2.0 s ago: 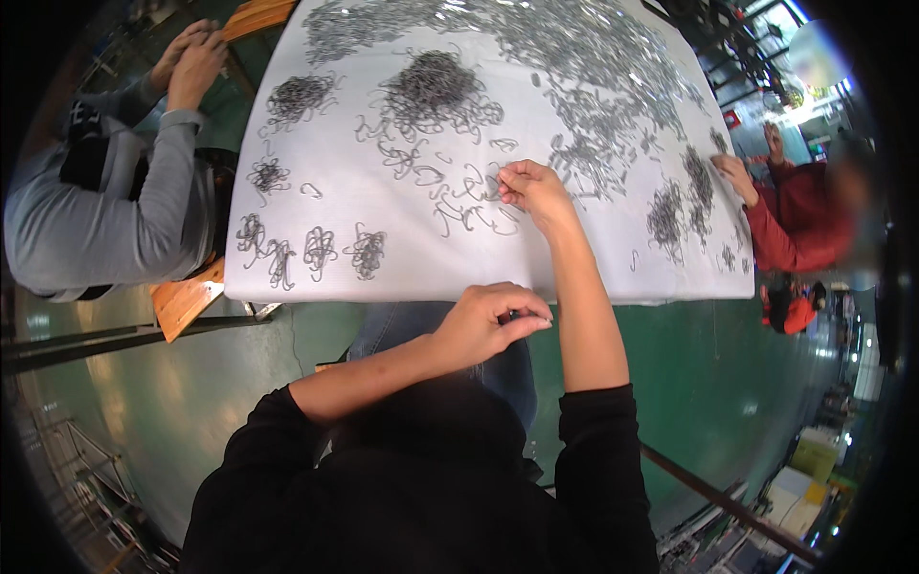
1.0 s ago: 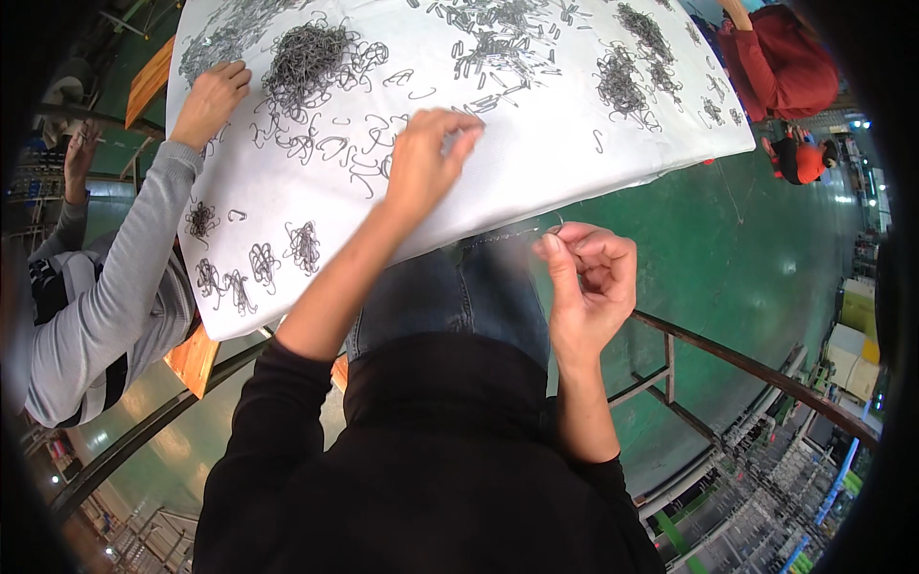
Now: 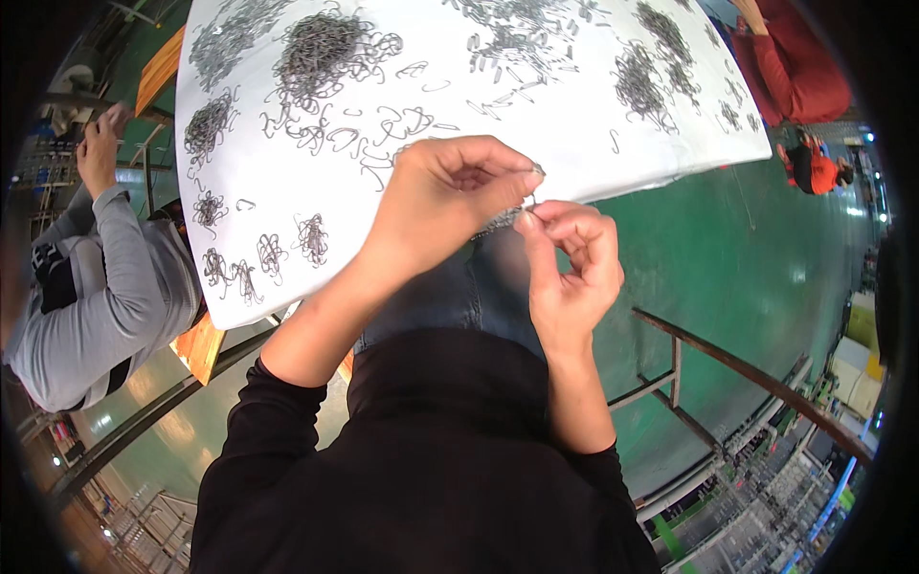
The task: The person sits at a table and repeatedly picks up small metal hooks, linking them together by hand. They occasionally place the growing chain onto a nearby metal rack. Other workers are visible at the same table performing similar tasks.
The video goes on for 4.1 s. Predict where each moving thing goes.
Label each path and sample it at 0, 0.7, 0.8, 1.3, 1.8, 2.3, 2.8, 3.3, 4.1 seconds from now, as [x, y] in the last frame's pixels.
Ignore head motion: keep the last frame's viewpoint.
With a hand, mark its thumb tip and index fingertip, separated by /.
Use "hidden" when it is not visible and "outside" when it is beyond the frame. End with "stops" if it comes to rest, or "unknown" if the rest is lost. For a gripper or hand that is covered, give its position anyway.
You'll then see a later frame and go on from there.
chain of metal hooks and clips: [505, 218] [591, 247] [589, 253] [569, 250] [514, 235] [610, 201] [739, 227] [844, 386] [741, 569]
curved metal hook: hidden hidden hidden [402, 115] [593, 111] [688, 182] hidden hidden hidden
left hand: [527, 183]/[533, 176] [529, 250]/[538, 226] [526, 257]/[534, 233] [508, 261]/[516, 241] [560, 240]/[567, 227] [625, 206]/[634, 190] [709, 131]/[726, 106] [638, 49]/[658, 52] [750, 198]/[756, 203]
right hand: [529, 220]/[553, 231] [526, 154]/[528, 148] [448, 141]/[449, 136] [405, 119]/[410, 117] [602, 141]/[623, 113] [684, 212]/[716, 213] unknown

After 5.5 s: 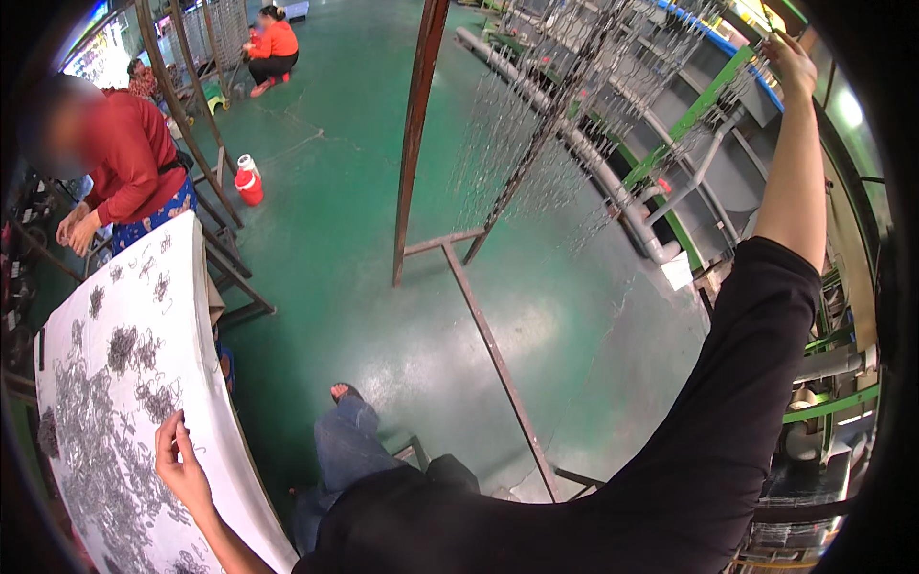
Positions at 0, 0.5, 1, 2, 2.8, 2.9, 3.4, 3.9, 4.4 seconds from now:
chain of metal hooks and clips: [696, 129] [604, 218] stops
chain of metal hooks and clips: hidden hidden hidden [596, 240] [592, 237] [592, 236] [589, 235] [611, 215] [611, 215]
left hand: [178, 426]/[179, 413] [173, 449]/[174, 437] [197, 399]/[201, 390] [400, 317]/[406, 314] [432, 329]/[440, 327] [433, 329]/[441, 327] [472, 313]/[477, 311] [516, 286]/[518, 280] [559, 271]/[552, 249]
right hand: [767, 35]/[772, 31] [726, 152]/[739, 154] [543, 285]/[552, 277] [536, 274]/[538, 272] [535, 275]/[533, 278] [535, 274]/[534, 278] [528, 276]/[526, 281] [508, 298]/[505, 300] [556, 300]/[553, 303]

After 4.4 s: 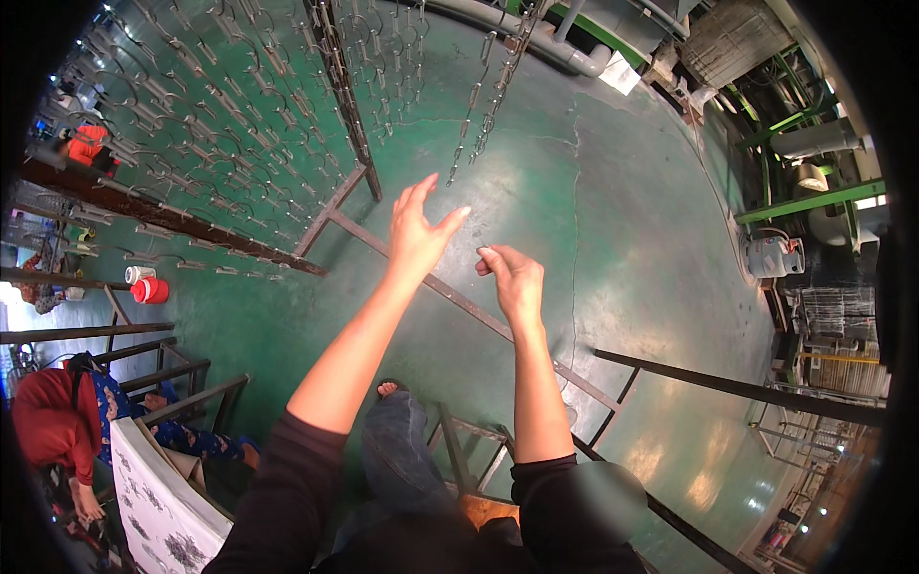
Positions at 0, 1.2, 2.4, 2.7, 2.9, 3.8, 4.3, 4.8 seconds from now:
chain of metal hooks and clips: [474, 98] [454, 112] [507, 44] [507, 44] [507, 44] hidden hidden hidden
chain of metal hooks and clips: [501, 89] [481, 110] hidden hidden hidden hidden hidden hidden
left hand: [464, 208]/[436, 178] [460, 184]/[455, 168] [336, 547]/[294, 523] outside outside outside outside outside
right hand: [484, 250]/[483, 251] [466, 194]/[460, 195] [411, 386]/[422, 393] [351, 402]/[355, 404] [349, 442]/[351, 439] [329, 565]/[327, 555] outside outside

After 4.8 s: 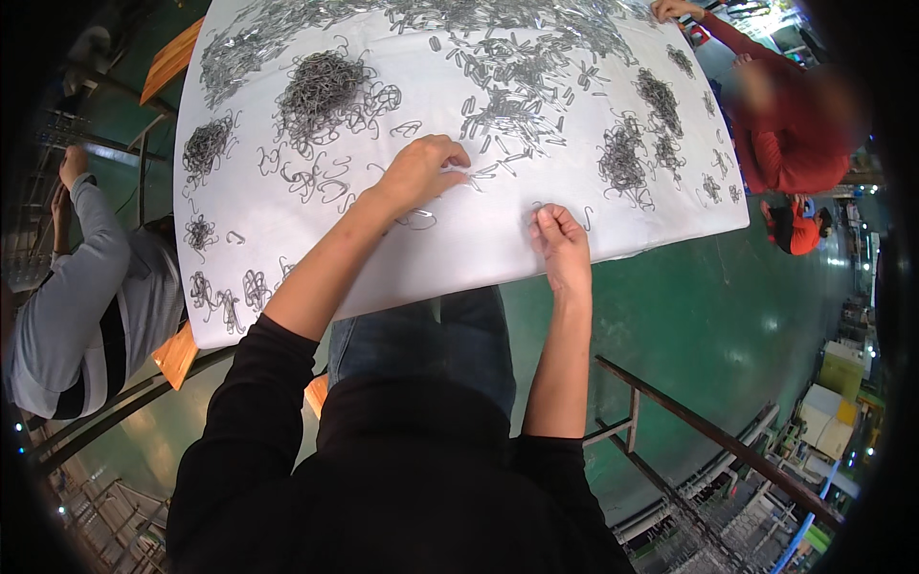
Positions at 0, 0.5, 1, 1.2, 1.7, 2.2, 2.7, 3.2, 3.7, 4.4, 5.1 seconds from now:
chain of metal hooks and clips: [540, 212] [485, 194] [482, 198] [474, 196] [554, 203] [516, 198] [450, 175] [359, 157] [334, 170] [398, 194] [463, 170]
curved metal hook: hidden hidden hidden hidden hidden hidden hidden hidden [415, 177] [419, 165] [473, 153]
left hand: [459, 178]/[461, 168] [473, 198]/[476, 186] [467, 206]/[472, 187] [466, 203]/[473, 181] [460, 172]/[463, 157] [473, 174]/[472, 164] [443, 160]/[443, 157] [354, 137]/[353, 133] [328, 161]/[326, 157] [393, 187]/[393, 177] [443, 183]/[443, 171]
right hand: [538, 210]/[534, 213] [500, 194]/[512, 187] [490, 192]/[501, 191] [493, 189]/[506, 191] [560, 201]/[568, 208] [519, 202]/[530, 208] [451, 182]/[461, 182] [419, 216]/[424, 212] [426, 185]/[424, 185] [416, 175]/[417, 178] [477, 162]/[476, 165]

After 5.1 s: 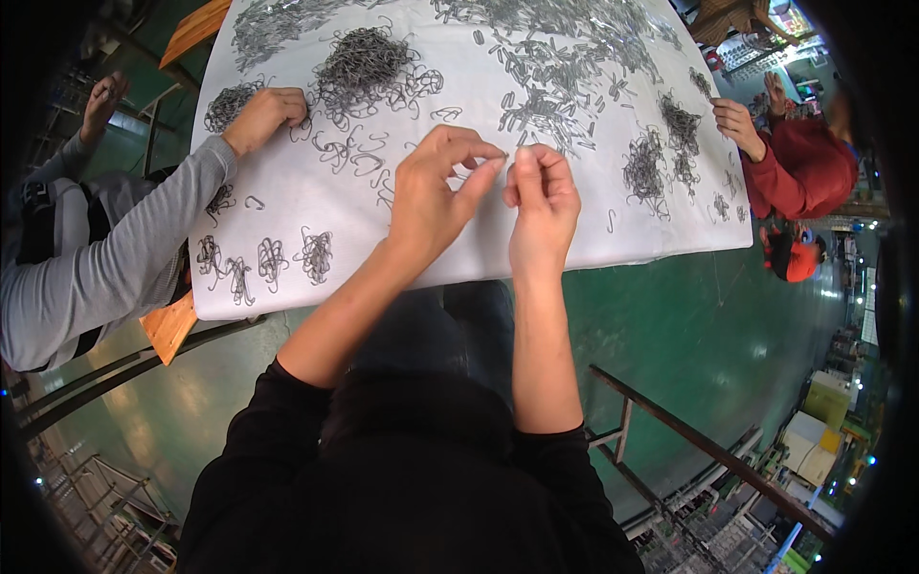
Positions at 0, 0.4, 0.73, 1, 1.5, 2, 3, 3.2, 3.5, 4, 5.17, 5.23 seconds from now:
chain of metal hooks and clips: [511, 155] [455, 144] [420, 144] [436, 156] [490, 169] [519, 176] [465, 160] [432, 149] [391, 107] [428, 126] [519, 309] [510, 311]
curved metal hook: hidden hidden [461, 180] [478, 163] [503, 158] [545, 157] hidden hidden hidden hidden hidden hidden
curved metal hook: hidden hidden hidden hidden hidden hidden hidden hidden [455, 175] [453, 112] hidden hidden
left hand: [491, 165]/[492, 153] [454, 135]/[452, 126] [420, 135]/[417, 126] [433, 151]/[430, 144] [478, 173]/[479, 162] [465, 181]/[471, 171] [465, 128]/[464, 121] [435, 113]/[435, 104] [385, 100]/[388, 95] [420, 130]/[425, 116] [451, 201]/[453, 193] [440, 199]/[441, 193]
right hand: [526, 149]/[522, 153] [486, 182]/[486, 179] [475, 174]/[481, 170] [483, 166]/[489, 163] [501, 160]/[501, 164] [536, 162]/[538, 161] [470, 158]/[477, 158] [460, 156]/[464, 152] [459, 172]/[463, 173] [455, 130]/[473, 123] [540, 303]/[559, 308] [528, 310]/[544, 315]

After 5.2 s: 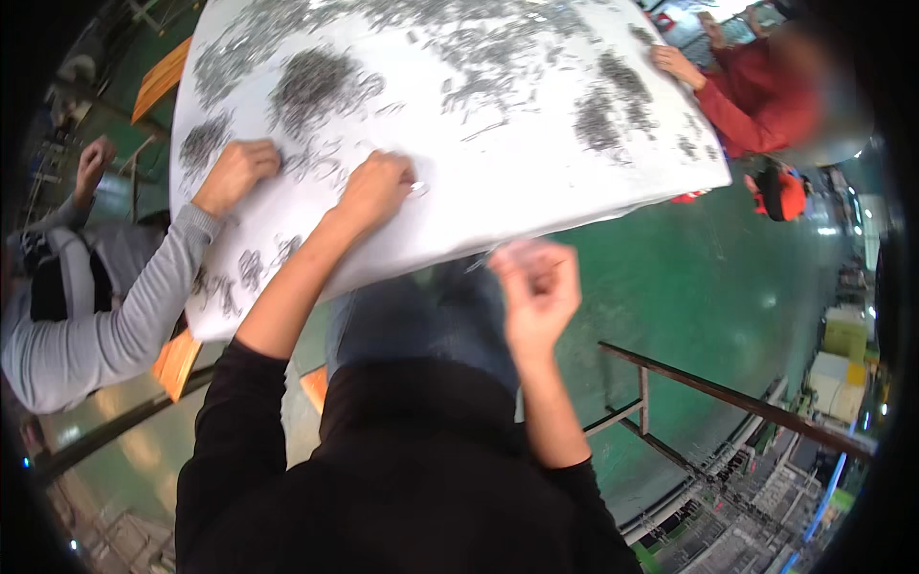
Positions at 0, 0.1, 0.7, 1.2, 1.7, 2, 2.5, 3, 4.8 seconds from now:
chain of metal hooks and clips: [482, 261] [476, 266] [466, 268] [459, 270] [427, 272] [420, 275] [467, 262] [473, 258] [422, 288]
curved metal hook: hidden hidden hidden hidden [418, 188] [396, 173] [476, 250] [497, 256] hidden
left hand: [411, 185]/[412, 177] [401, 186]/[401, 181] [413, 184]/[413, 177] [457, 255]/[458, 250] [449, 267]/[453, 256] [443, 267]/[445, 258] [456, 265]/[464, 249] [455, 193]/[457, 177] [442, 284]/[440, 276]
right hand: [502, 251]/[522, 253] [494, 263]/[511, 265] [459, 280]/[469, 283] [462, 275]/[476, 275] [420, 173]/[427, 170] [396, 171]/[400, 167] [478, 256]/[495, 245] [496, 265]/[520, 274] [405, 172]/[405, 165]

